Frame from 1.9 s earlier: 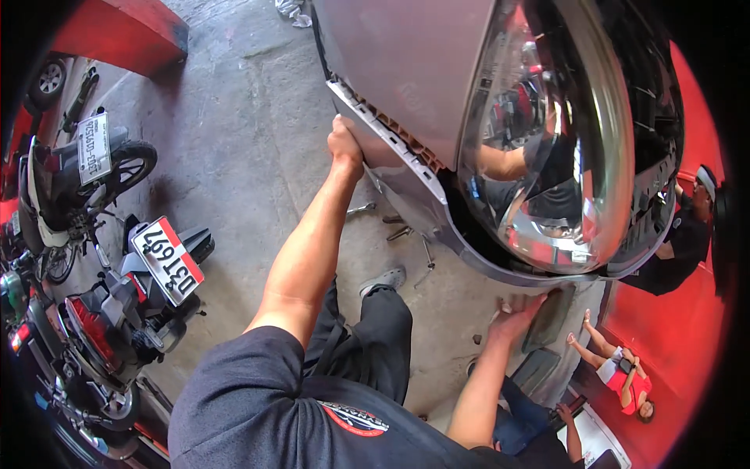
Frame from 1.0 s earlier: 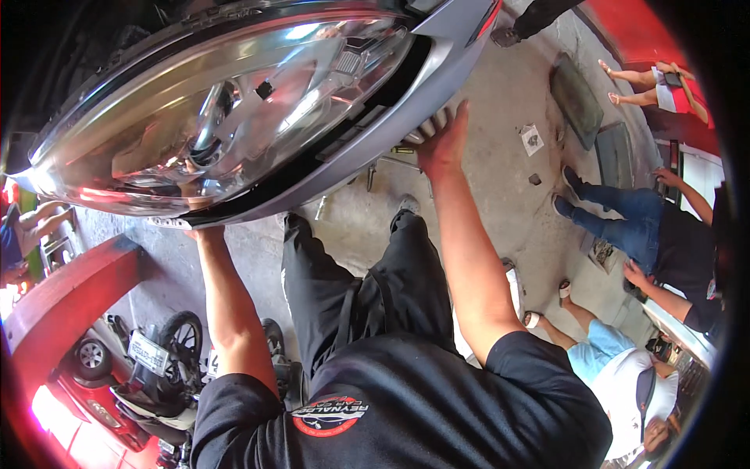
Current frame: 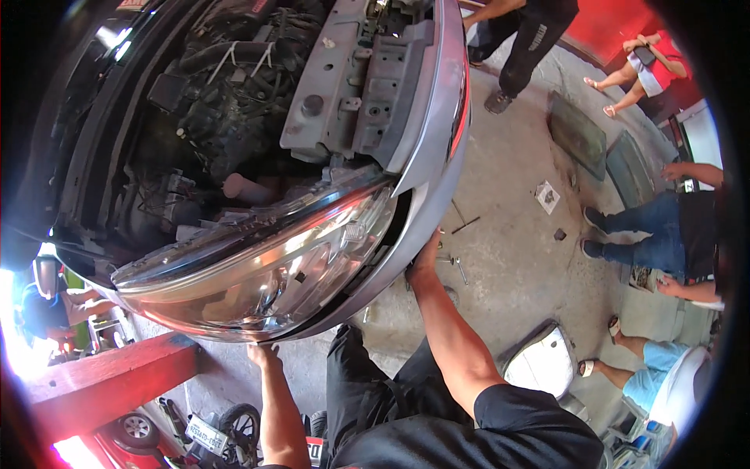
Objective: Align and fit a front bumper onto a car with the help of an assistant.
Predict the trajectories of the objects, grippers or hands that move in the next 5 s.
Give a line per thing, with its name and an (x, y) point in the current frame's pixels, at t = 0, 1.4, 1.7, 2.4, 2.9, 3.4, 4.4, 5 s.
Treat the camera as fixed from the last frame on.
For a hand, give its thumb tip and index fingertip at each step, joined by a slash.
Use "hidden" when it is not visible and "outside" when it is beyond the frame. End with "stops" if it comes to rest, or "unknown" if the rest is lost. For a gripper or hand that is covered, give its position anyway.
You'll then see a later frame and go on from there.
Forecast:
silver-gray front bumper: (434, 193) (417, 198) (416, 199) (421, 184) (432, 191) (416, 215) (403, 243) (419, 205)
left hand: (262, 329)/(261, 331) (356, 127)/(344, 127) (346, 128)/(333, 120) (345, 126)/(327, 124) (366, 361)/(359, 346) (351, 325)/(324, 310) (338, 322)/(331, 316) (386, 299)/(354, 278)
right hand: (439, 224)/(413, 219) (432, 224)/(405, 224) (432, 225)/(405, 220) (429, 224)/(407, 216) (430, 210)/(409, 201) (432, 219)/(407, 210) (437, 220)/(410, 217) (436, 221)/(411, 219)

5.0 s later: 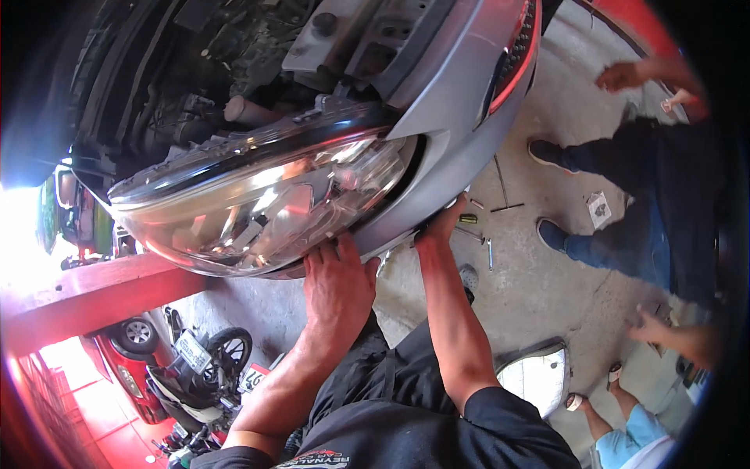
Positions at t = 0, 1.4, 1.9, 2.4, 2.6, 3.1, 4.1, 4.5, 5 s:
silver-gray front bumper: (451, 164) (440, 178) (435, 178) (443, 174) (436, 179) (446, 178) (423, 205) (440, 155) (439, 158)
left hand: (374, 262)/(343, 227) (370, 243)/(355, 232) (381, 282)/(379, 246) (297, 289)/(306, 286) (279, 272)/(303, 265) (331, 270)/(361, 256) (352, 253)/(336, 237) (340, 256)/(327, 248) (420, 246)/(418, 244)
right hand: (470, 190)/(445, 180) (467, 192)/(446, 173) (464, 191)/(443, 173) (447, 176)/(422, 159) (437, 178)/(407, 162) (448, 174)/(417, 151) (424, 238)/(425, 198) (400, 221)/(393, 188) (392, 217)/(393, 194)

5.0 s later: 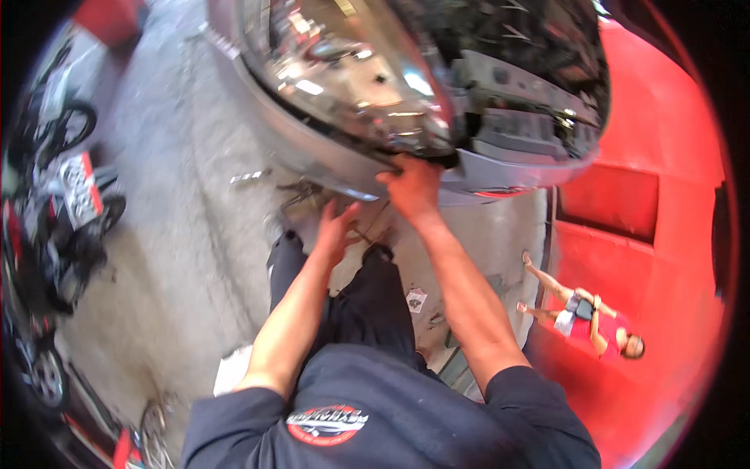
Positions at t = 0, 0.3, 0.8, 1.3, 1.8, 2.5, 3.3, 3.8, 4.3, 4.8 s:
silver-gray front bumper: (439, 182) (379, 168) (343, 159) (412, 183) (431, 174) (338, 163) (305, 141) (267, 122) (266, 115) (259, 116)
left hand: (349, 201)/(332, 196) (379, 175)/(347, 185) (387, 160)/(341, 179) (372, 156)/(343, 172) (358, 159)/(349, 171) (362, 168)/(359, 179) (225, 54)/(199, 53) (215, 51)/(195, 55) (195, 38)/(209, 38) (204, 38)/(189, 37)
right hand: (376, 172)/(389, 162) (377, 166)/(387, 160) (390, 160)/(398, 155) (478, 175)/(514, 132) (471, 152)/(491, 106) (383, 165)/(409, 124) (377, 164)/(417, 122) (378, 161)/(422, 124) (401, 168)/(431, 130) (395, 165)/(427, 126)

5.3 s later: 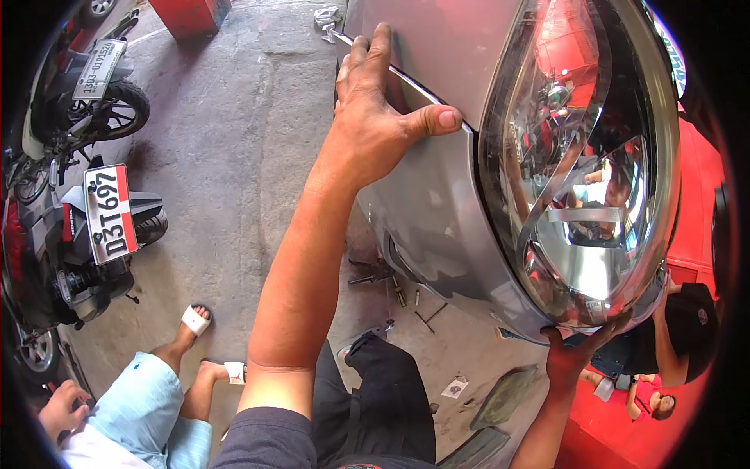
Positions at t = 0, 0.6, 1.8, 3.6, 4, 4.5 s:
silver-gray front bumper: (463, 252) (444, 231) (469, 266) (451, 262) (488, 259) (522, 307)
left hand: (468, 129)/(379, 37) (353, 37)/(348, 47) unknown

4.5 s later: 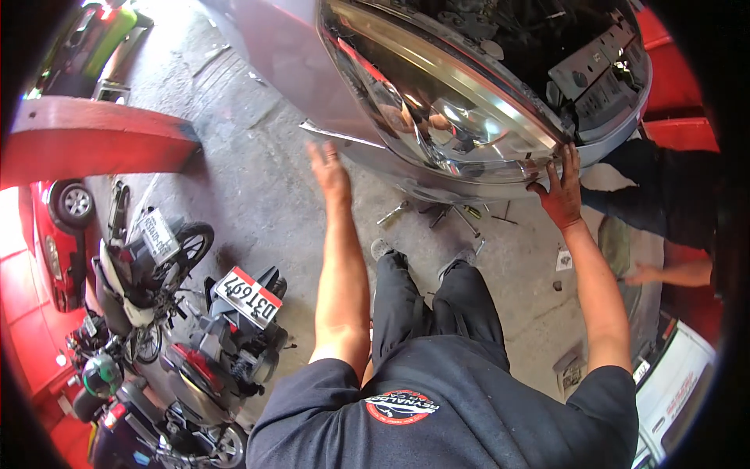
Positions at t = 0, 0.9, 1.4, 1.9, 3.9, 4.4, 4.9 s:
silver-gray front bumper: (480, 191) (547, 188) (552, 184) (580, 165) (491, 209) (439, 200) (411, 178)
left hand: (329, 139)/(311, 136) (494, 209)/(483, 215) (501, 180)/(494, 176) (558, 200)/(549, 201) (218, 199)/(216, 203) (199, 88)/(204, 84) outside
right hand: (531, 182)/(547, 158) (554, 185)/(592, 173) (556, 180)/(584, 166) (587, 145)/(614, 138) (341, 157)/(330, 159) (343, 161)/(348, 136) (322, 149)/(332, 131)

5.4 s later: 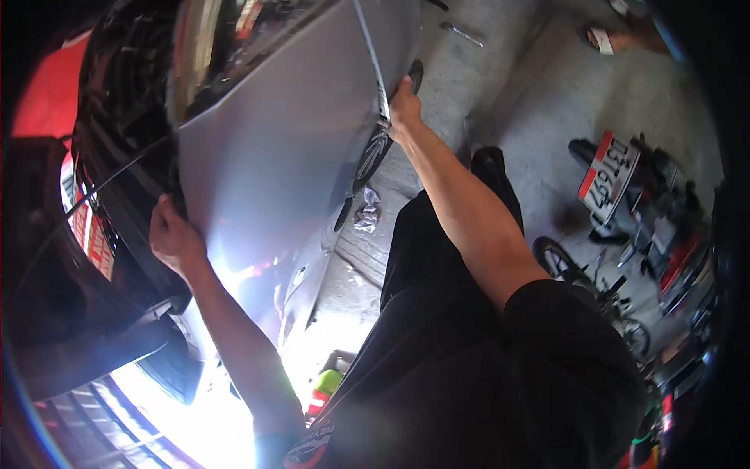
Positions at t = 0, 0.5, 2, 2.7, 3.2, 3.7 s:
silver-gray front bumper: (396, 35) (395, 40) (383, 3) (383, 38) (397, 88) (397, 73)
left hand: (163, 192)/(168, 195) (160, 190)/(163, 190) (169, 209)/(153, 205) (391, 116)/(379, 111) (399, 118)/(377, 107) (388, 100)/(376, 90)
right hand: (406, 76)/(385, 89) (402, 77)/(377, 83) (381, 92)/(363, 96) (405, 106)/(394, 90) (385, 101)/(381, 91) (390, 93)/(387, 85)

